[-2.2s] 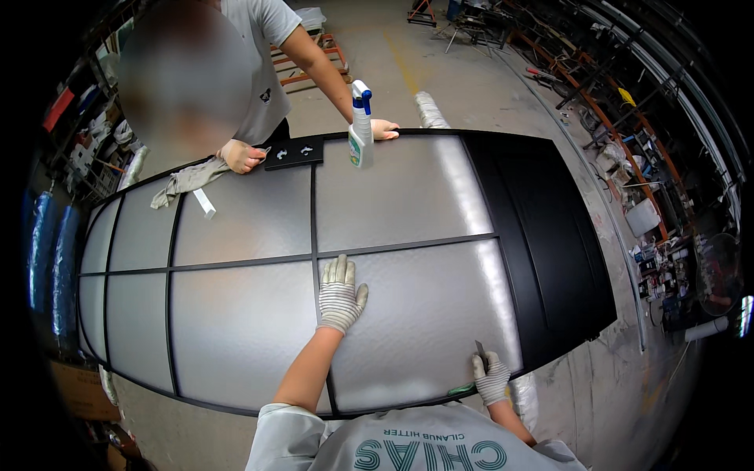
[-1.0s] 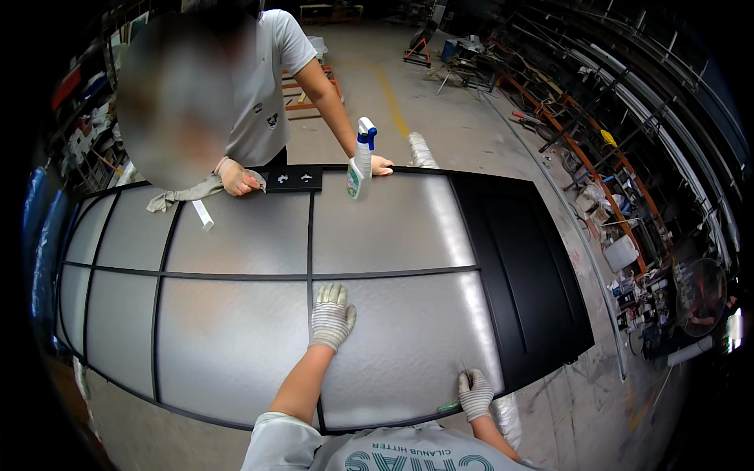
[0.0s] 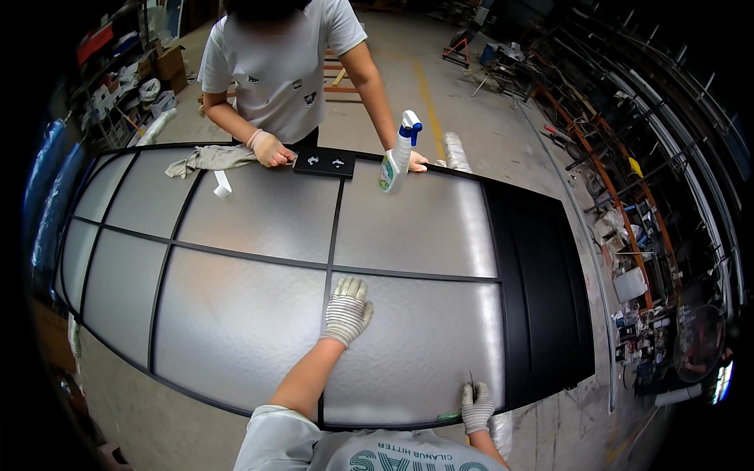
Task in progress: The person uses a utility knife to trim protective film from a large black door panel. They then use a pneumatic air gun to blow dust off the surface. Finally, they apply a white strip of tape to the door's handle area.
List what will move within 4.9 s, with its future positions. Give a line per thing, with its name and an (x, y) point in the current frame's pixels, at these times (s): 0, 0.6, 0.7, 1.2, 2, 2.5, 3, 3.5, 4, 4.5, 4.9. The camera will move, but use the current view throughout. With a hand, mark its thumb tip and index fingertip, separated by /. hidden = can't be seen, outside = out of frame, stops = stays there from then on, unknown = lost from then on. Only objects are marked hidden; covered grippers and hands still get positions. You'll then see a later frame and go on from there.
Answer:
utility knife with green lanyard: (472, 386) (474, 386) (474, 388) (468, 383) (457, 394) (457, 379) (375, 356) (369, 354) (369, 357) (362, 354) (374, 280)
left hand: (369, 305)/(363, 284) (369, 304)/(364, 284) (369, 305)/(364, 284) (370, 319)/(353, 292) (307, 364)/(299, 342) (280, 328)/(266, 305) (289, 253)/(276, 231) (314, 187)/(293, 179) (310, 181)/(295, 179) (292, 180)/(292, 174) (326, 253)/(331, 225)
right hand: (468, 387)/(471, 387) (467, 388)/(470, 388) (467, 388)/(470, 387) (463, 384)/(466, 382) (452, 392)/(454, 388) (450, 385)/(452, 385) (370, 360)/(378, 366) (364, 358)/(369, 361) (364, 362)/(367, 363) (358, 357)/(363, 360) (373, 285)/(375, 288)

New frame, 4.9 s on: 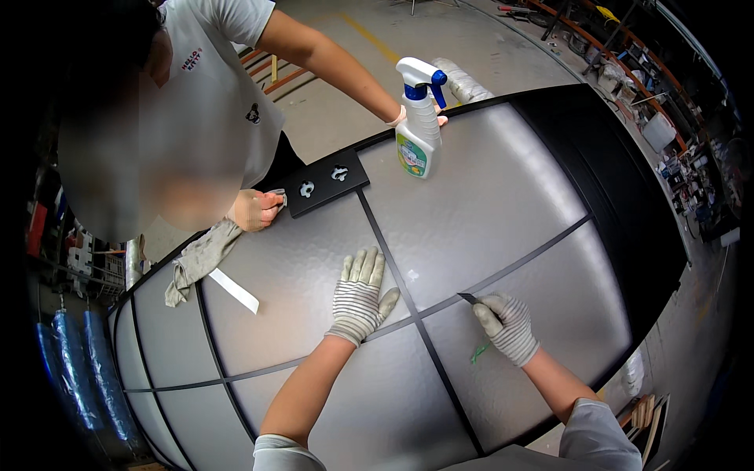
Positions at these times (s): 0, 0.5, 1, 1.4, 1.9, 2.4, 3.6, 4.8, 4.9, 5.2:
utility knife with green lanyard: (471, 299) (367, 192) (366, 192) (371, 187) (367, 188) (370, 184) (376, 172) (366, 192) stops
right hand: (475, 309)/(476, 307) (373, 197)/(374, 190) (373, 198)/(373, 194) (377, 199)/(378, 194) (373, 202)/(373, 195) (371, 193)/(378, 189) (379, 172)/(377, 178) (376, 198)/(375, 194) stops

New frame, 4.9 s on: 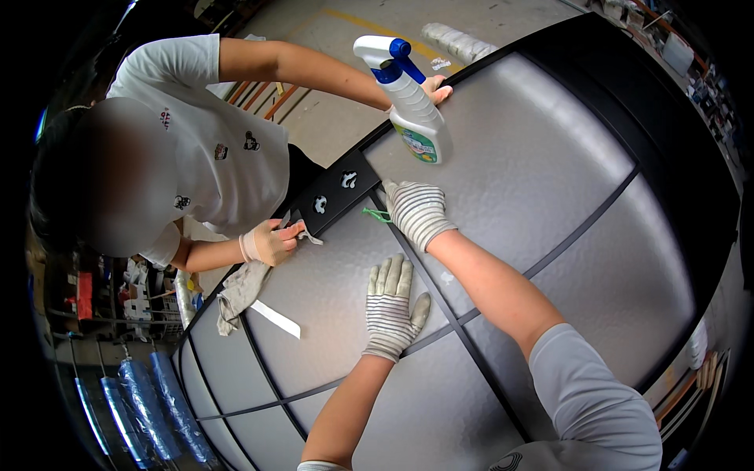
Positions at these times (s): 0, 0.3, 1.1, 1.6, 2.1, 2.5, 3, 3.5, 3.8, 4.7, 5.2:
utility knife with green lanyard: (385, 192) (386, 190) (395, 198) (399, 199) (397, 202) (400, 203) (400, 203) (398, 200) (385, 199) (626, 295) (623, 280)
right hand: (396, 195)/(395, 191) (395, 196)/(395, 191) (400, 198)/(402, 195) (408, 200)/(404, 193) (407, 205)/(403, 200) (409, 204)/(406, 205) (408, 206)/(408, 203) (395, 205)/(404, 195) (388, 210)/(399, 197) (627, 299)/(629, 306) (622, 291)/(625, 290)

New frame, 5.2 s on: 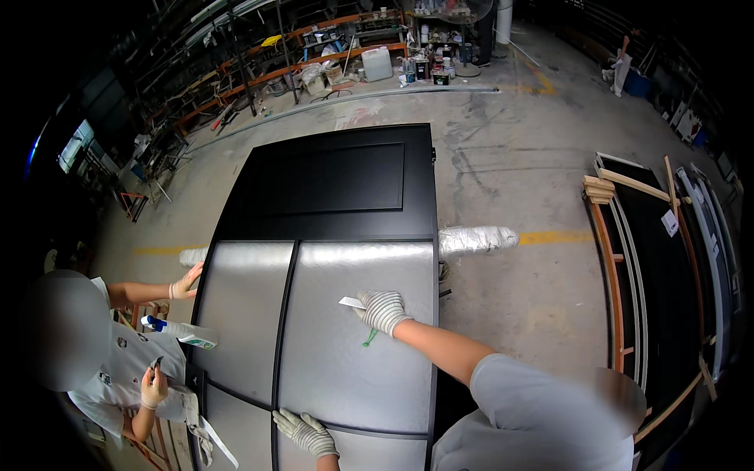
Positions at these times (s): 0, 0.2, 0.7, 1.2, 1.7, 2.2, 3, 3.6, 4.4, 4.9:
utility knife with green lanyard: (352, 303) (351, 303) (349, 308) (367, 313) (428, 246) (423, 225) (407, 230) (403, 224) (406, 220) (409, 212)
left hand: (302, 414)/(279, 410) (338, 419)/(313, 410) (398, 427)/(369, 420) (395, 435)/(368, 430) (394, 421)/(363, 415) (331, 318)/(304, 319) (328, 308)/(301, 311) stops
right hand: (356, 309)/(365, 304) (357, 308)/(365, 303) (353, 313)/(359, 308) (372, 320)/(375, 323) (437, 250)/(430, 246) (434, 233)/(428, 224) (414, 236)/(412, 232) (412, 229)/(409, 223) (414, 223)/(414, 221) (416, 211)/(413, 209)

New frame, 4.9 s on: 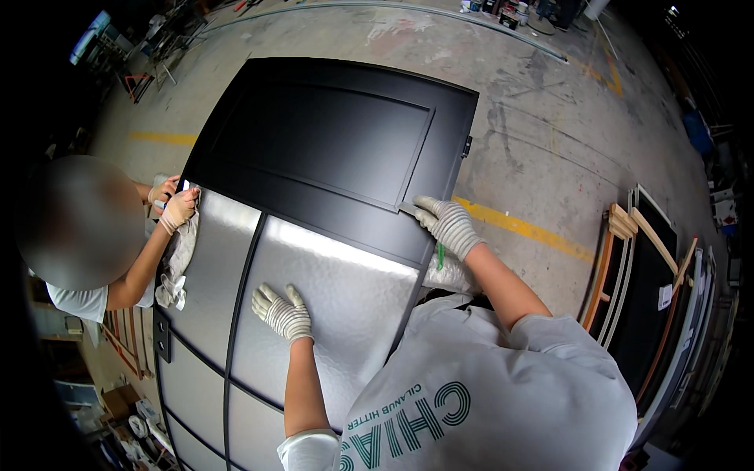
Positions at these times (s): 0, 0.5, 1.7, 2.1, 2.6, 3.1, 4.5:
utility knife with green lanyard: (409, 208) (406, 210) (406, 212) (389, 223) (386, 218) (393, 223) (387, 270)
left hand: (288, 287)/(260, 285) (289, 286)/(261, 286) (289, 286)/(261, 285) (290, 286)/(261, 284) (292, 286)/(264, 284) (296, 285)/(267, 284) (340, 308)/(336, 297)
right hand: (417, 213)/(416, 204) (412, 219)/(411, 208) (412, 221)/(410, 210) (404, 231)/(400, 207) (402, 228)/(400, 202) (407, 229)/(404, 202) (379, 278)/(389, 272)

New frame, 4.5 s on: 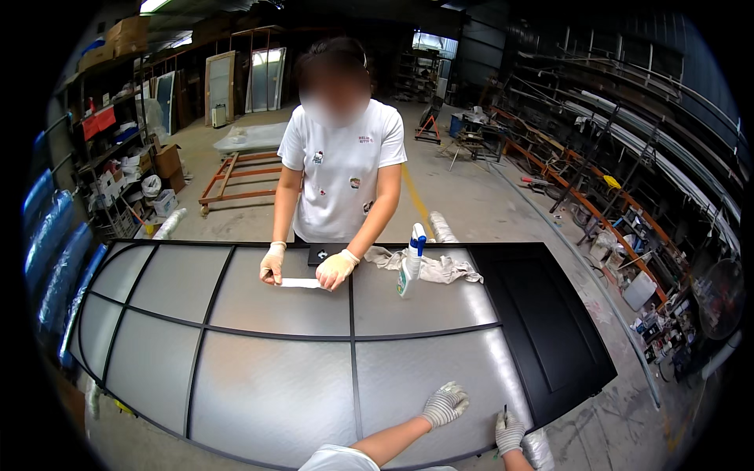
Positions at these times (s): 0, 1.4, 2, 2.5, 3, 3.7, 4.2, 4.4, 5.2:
utility knife with green lanyard: (505, 416) (477, 407) outside (178, 466) (117, 400) (163, 394) (131, 418) (122, 425) hidden
left hand: (466, 405)/(465, 399) outside outside outside unknown
right hand: (500, 414)/(502, 419) (471, 415)/(475, 411) outside (180, 470)/outside (114, 400)/(118, 398) (157, 403)/(164, 401) (94, 405)/(98, 410) (84, 393)/(88, 398) unknown

